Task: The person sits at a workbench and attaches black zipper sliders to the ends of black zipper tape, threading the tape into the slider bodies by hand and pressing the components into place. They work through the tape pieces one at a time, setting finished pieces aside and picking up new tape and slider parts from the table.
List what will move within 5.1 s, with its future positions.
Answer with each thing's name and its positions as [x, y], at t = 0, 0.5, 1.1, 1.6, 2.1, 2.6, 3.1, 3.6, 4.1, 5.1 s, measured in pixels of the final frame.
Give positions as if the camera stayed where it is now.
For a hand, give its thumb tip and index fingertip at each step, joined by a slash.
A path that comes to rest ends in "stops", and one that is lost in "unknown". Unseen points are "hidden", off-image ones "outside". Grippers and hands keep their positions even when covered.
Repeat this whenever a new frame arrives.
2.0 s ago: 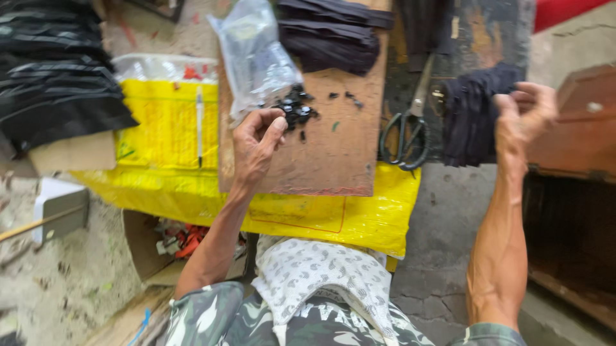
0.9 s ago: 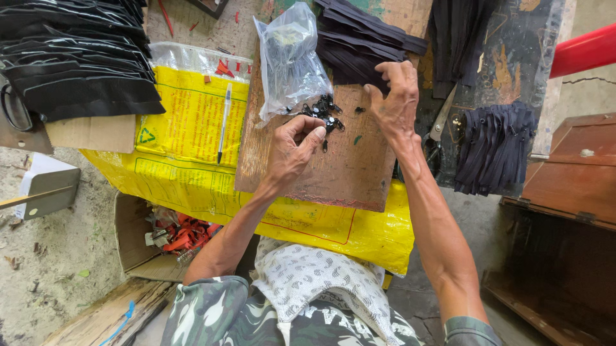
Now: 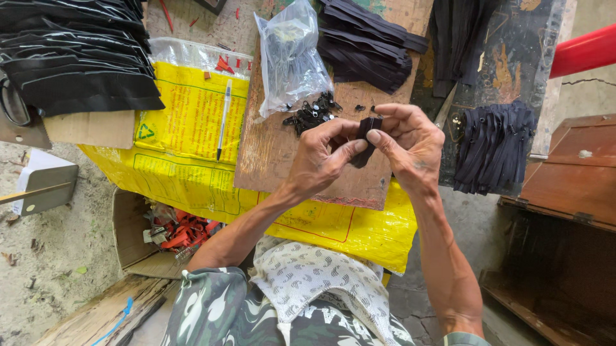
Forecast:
black zipper tape: [365, 140] [362, 152] [352, 156] [297, 131] [312, 152] [335, 161] [340, 165] [340, 165] [350, 152] [351, 163]
black zipper slider: hidden hidden hidden hidden hidden [364, 132] [359, 140] [357, 140] [351, 128] [355, 143]
left hand: [365, 144]/[364, 132] [362, 142]/[364, 133] [357, 148]/[355, 134] [299, 119]/[299, 117] [316, 132]/[320, 129] [343, 140]/[348, 138] [351, 145]/[356, 147] [349, 146]/[351, 147] [349, 135]/[348, 138] [350, 152]/[348, 154]
right hand: [369, 133]/[379, 108] [371, 140]/[370, 134] [370, 129]/[365, 128] [333, 138]/[329, 136] [332, 139]/[331, 133] [378, 132]/[375, 125] [368, 140]/[366, 132] [360, 142]/[360, 136] [360, 140]/[365, 120] [361, 159]/[360, 127]

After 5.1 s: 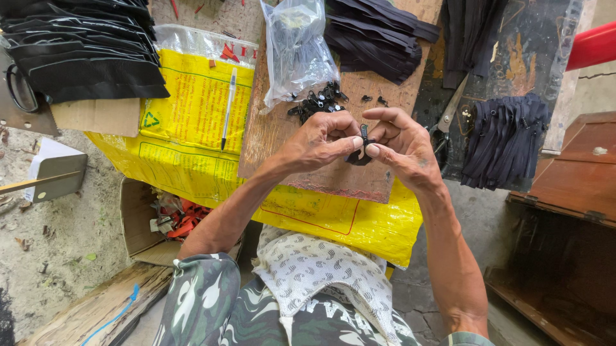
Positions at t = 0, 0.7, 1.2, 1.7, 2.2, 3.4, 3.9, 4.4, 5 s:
black zipper tape: [359, 154] [358, 155] [359, 156] [362, 155] [371, 151] stops
black zipper slider: [364, 133] [365, 150] [364, 150] [365, 151] [372, 148] hidden hidden hidden hidden
left hand: [359, 143]/[357, 144] [363, 137]/[368, 138] [361, 138]/[368, 135] [362, 138]/[368, 137] [368, 136]/[371, 135] stops
right hand: [369, 150]/[369, 117] [375, 145]/[378, 126] [375, 143]/[377, 126] [376, 143]/[376, 129] [379, 141]/[384, 123] [379, 136]/[380, 122] [379, 138]/[380, 125] [378, 138]/[384, 123] [380, 139]/[384, 129]

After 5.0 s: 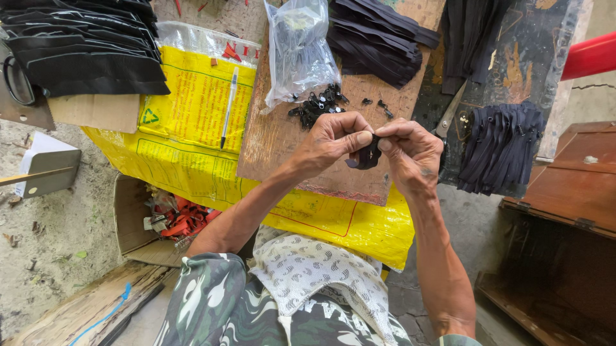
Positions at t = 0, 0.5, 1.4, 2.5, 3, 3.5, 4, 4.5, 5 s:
black zipper tape: [367, 155] [366, 153] [369, 143] [360, 140] [361, 135] [514, 150] hidden hidden hidden
black zipper slider: hidden hidden [372, 139] [364, 135] [368, 126] hidden hidden hidden hidden
left hand: [368, 136]/[370, 141] [367, 133]/[368, 140] [368, 124]/[370, 130] [361, 110]/[359, 120] [365, 113]/[364, 121] [349, 125]/[351, 113] [344, 125]/[347, 118] [310, 106]/[312, 97] [320, 114]/[324, 105]
right hand: [379, 143]/[383, 134] [380, 142]/[386, 133] [390, 136]/[402, 132] [369, 134]/[372, 132] [371, 135]/[379, 118] [506, 143]/[522, 131] [513, 149]/[532, 138] [472, 128]/[475, 121] [379, 71]/[388, 60]

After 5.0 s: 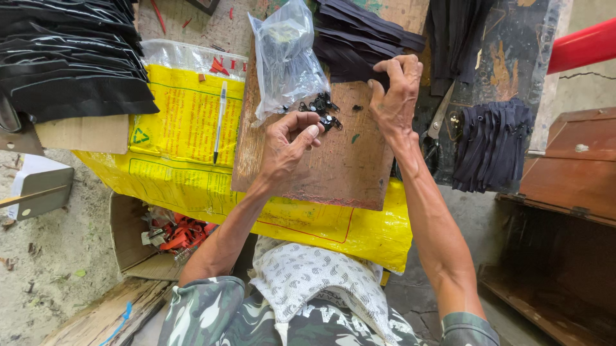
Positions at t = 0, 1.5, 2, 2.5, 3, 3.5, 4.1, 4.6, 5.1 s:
black zipper tape: hidden [352, 155] [340, 136] [305, 141] [304, 142] [315, 145] [334, 150] [346, 167] [345, 170]
black zipper slider: hidden hidden hidden hidden [337, 128] [336, 140] [357, 137] [368, 138] [364, 148]
left hand: [316, 128]/[318, 118] [355, 137]/[352, 140] [341, 134]/[340, 133] [306, 125]/[307, 128] [306, 127]/[307, 127] [317, 129]/[318, 130] [335, 136]/[340, 134] [355, 148]/[358, 149] [357, 151]/[362, 156]
right hand: [371, 81]/[378, 70] [363, 140]/[361, 136] [368, 122]/[363, 117] [342, 126]/[338, 123] [349, 125]/[339, 122] [341, 145]/[338, 138] [362, 142]/[359, 133] [380, 140]/[377, 131] [374, 149]/[371, 139]

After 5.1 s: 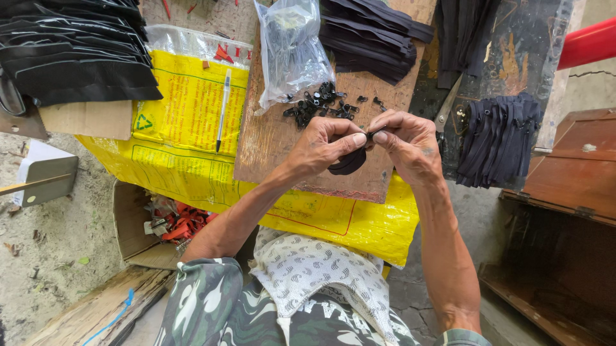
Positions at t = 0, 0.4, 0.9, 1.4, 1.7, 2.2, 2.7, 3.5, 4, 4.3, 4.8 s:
black zipper tape: [350, 159] [351, 156] [358, 137] [363, 146] [362, 148] [363, 151] [357, 152] [357, 154] [360, 157] stops
black zipper slider: [370, 136] [368, 133] [359, 115] [363, 129] [363, 131] [367, 141] [362, 148] [362, 150] [366, 157] stops
left hand: [363, 139]/[367, 145] [362, 136]/[365, 139] [356, 123]/[359, 128] [359, 135]/[359, 138] [359, 140]/[357, 141] [360, 142]/[357, 141] [361, 135]/[364, 138] [359, 138]/[365, 138] [364, 140]/[365, 143] stops
right hand: [380, 137]/[377, 128] [374, 135]/[373, 127] [370, 130]/[375, 110] [375, 145]/[379, 115] [373, 145]/[375, 116] [372, 151]/[368, 141] [372, 142]/[374, 126] [374, 142]/[375, 128] [373, 143]/[375, 137] [378, 139]/[383, 131] [379, 138]/[381, 144]

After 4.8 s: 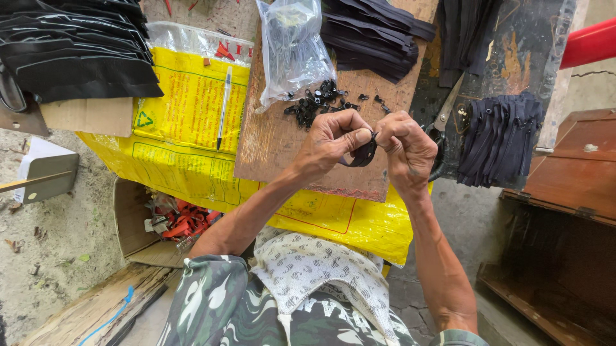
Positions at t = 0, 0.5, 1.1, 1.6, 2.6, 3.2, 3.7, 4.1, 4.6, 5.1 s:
black zipper tape: [363, 153] [364, 137] [355, 139] [365, 149] [505, 140] hidden hidden hidden hidden hidden
black zipper tape: hidden hidden hidden hidden hidden hidden [373, 5] outside outside [363, 27]
left hand: [368, 134]/[367, 139] [366, 126]/[370, 128] [359, 113]/[355, 124] [365, 113]/[367, 113] [358, 126]/[359, 119] [324, 117]/[321, 90] [317, 107]/[319, 93] [321, 102]/[324, 91] [322, 103]/[326, 92] [363, 88]/[367, 68]
right hand: [380, 134]/[382, 140] [361, 146]/[374, 136] [367, 134]/[368, 134] [368, 153]/[372, 135] [497, 136]/[507, 135] [396, 82]/[400, 76] [379, 51]/[373, 40] outside [404, 12]/[400, 10] outside

